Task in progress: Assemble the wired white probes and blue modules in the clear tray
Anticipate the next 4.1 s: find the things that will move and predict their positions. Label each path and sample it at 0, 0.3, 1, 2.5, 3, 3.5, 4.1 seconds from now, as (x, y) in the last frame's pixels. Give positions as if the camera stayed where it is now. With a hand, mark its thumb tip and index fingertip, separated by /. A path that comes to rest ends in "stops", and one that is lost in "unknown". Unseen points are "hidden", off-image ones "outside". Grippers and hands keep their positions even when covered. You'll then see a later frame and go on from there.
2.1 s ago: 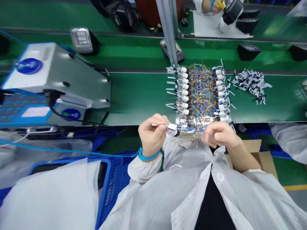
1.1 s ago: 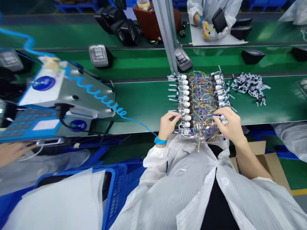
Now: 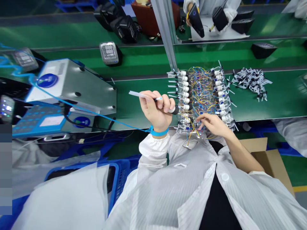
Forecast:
wired white probe with blue module: (171, 109) (174, 110) (181, 117) hidden (149, 114) (189, 117) (206, 121)
left hand: (143, 90)/(155, 99) (149, 90)/(159, 100) (163, 112)/(167, 116) unknown
right hand: (201, 121)/(196, 122) (196, 128)/(193, 130) (203, 118)/(200, 118) (208, 118)/(205, 120) (199, 120)/(199, 118) (198, 120)/(198, 122) (208, 132)/(208, 124)

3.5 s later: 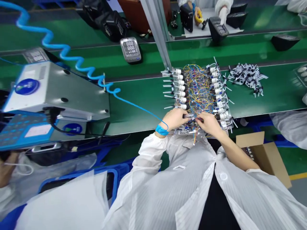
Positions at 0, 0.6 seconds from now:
wired white probe with blue module: (188, 116) (197, 121)
right hand: (197, 119)/(197, 120) (208, 131)/(208, 123)

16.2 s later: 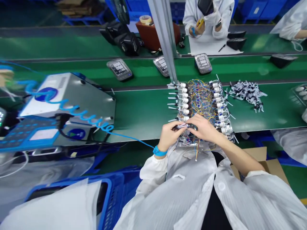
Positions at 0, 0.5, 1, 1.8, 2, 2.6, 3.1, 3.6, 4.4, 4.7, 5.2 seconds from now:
wired white probe with blue module: (183, 127) (159, 123) (173, 134) (191, 151) (190, 151) (191, 152) (191, 152) (191, 152) (190, 150) (190, 151) (177, 137)
left hand: (187, 127)/(185, 125) (160, 121)/(157, 123) (176, 134)/(172, 135) (191, 151)/(192, 150) (193, 151)/(192, 152) (193, 153)/(194, 153) (193, 152)/(193, 152) (193, 153)/(194, 152) (191, 151)/(191, 150) (192, 153)/(194, 152) (170, 144)/(171, 141)
right hand: (188, 128)/(184, 124) (200, 127)/(197, 127) (180, 147)/(179, 132) (197, 156)/(196, 151) (197, 154)/(195, 151) (197, 152)/(196, 149) (197, 154)/(197, 150) (196, 154)/(196, 152) (194, 152)/(195, 152) (193, 154)/(194, 155) (201, 143)/(203, 145)

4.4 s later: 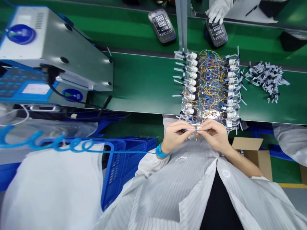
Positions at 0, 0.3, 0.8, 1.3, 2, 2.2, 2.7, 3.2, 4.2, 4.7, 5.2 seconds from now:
wired white probe with blue module: (194, 130) (193, 131) (184, 113) (186, 104) (163, 92) (176, 105) (188, 104) stops
wired white probe with blue module: (191, 97) (191, 97) (191, 97) (191, 97) (191, 97) (191, 97) (191, 97) (191, 97) (177, 85) (179, 88) (178, 93)
left hand: (195, 131)/(195, 130) (196, 132)/(198, 132) (175, 119)/(176, 116) (181, 102)/(181, 101) (137, 95)/(136, 95) (155, 96)/(155, 96) (184, 103)/(184, 101) (183, 98)/(179, 87) (165, 61)/(168, 67) (172, 68)/(174, 74) (171, 76)/(173, 83)
right hand: (198, 131)/(199, 132) (197, 133)/(198, 135) (214, 121)/(215, 124) (184, 86)/(193, 92) (128, 25)/(161, 55) (160, 55)/(178, 70) (202, 95)/(205, 99) (211, 113)/(212, 115) (204, 111)/(198, 101) (208, 104)/(204, 105) (211, 100)/(208, 100)

